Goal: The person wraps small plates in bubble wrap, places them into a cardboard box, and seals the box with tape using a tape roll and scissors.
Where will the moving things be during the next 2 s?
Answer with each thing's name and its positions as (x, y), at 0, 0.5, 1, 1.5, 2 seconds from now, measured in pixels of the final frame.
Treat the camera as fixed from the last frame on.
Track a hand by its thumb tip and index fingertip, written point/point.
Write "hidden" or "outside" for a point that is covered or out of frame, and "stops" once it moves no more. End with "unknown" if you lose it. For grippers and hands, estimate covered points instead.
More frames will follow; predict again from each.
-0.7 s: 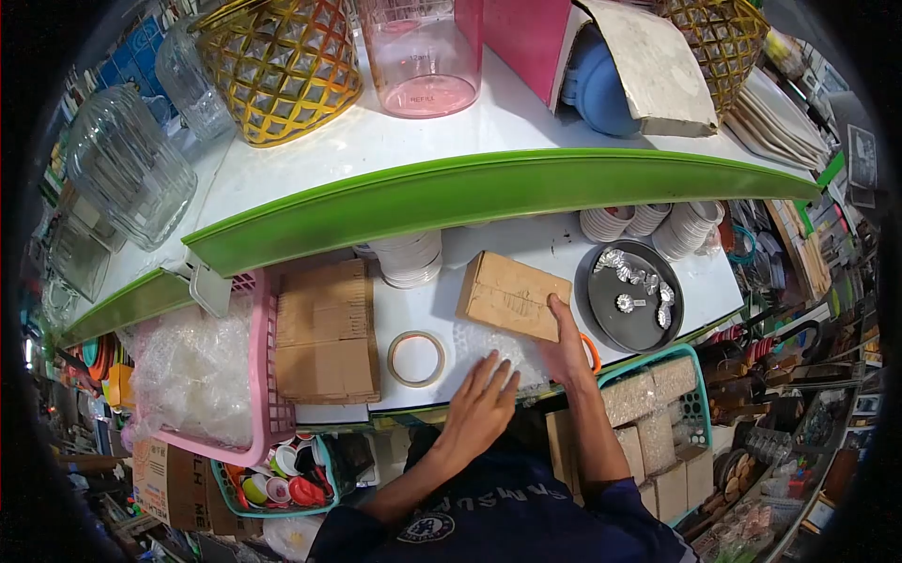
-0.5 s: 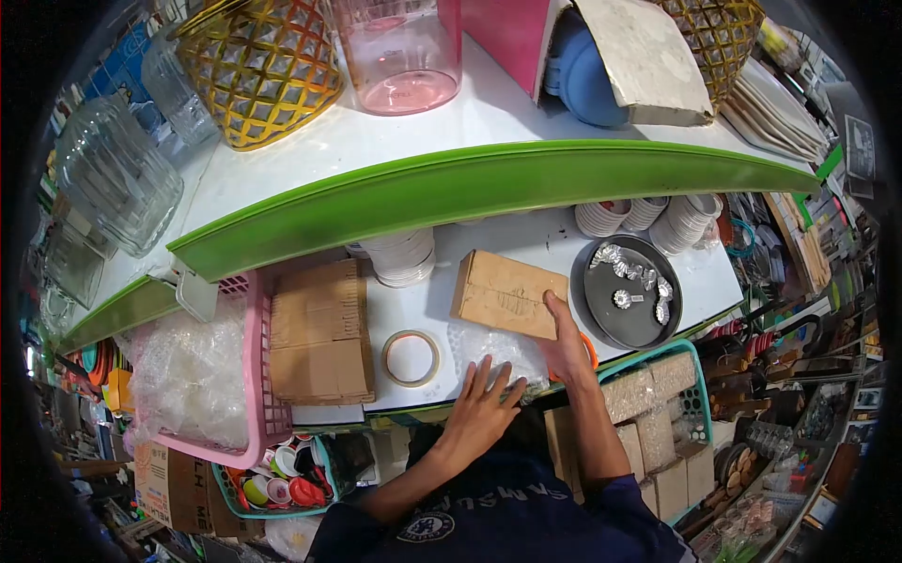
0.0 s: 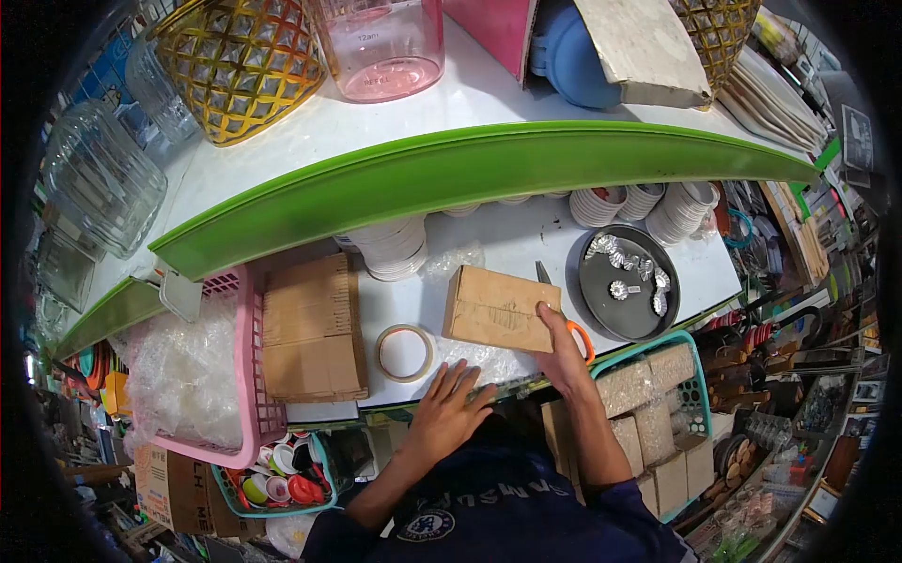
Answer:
small brown cardboard box: (500, 308) (500, 319) (493, 349) stops
left hand: (489, 414)/(494, 385) (473, 416)/(474, 385) (469, 424)/(472, 388) (468, 425)/(474, 388) (463, 428)/(467, 396)
right hand: (542, 304)/(521, 296) (538, 311)/(525, 299) (523, 334)/(519, 319) (508, 337)/(521, 315) (517, 332)/(535, 312)

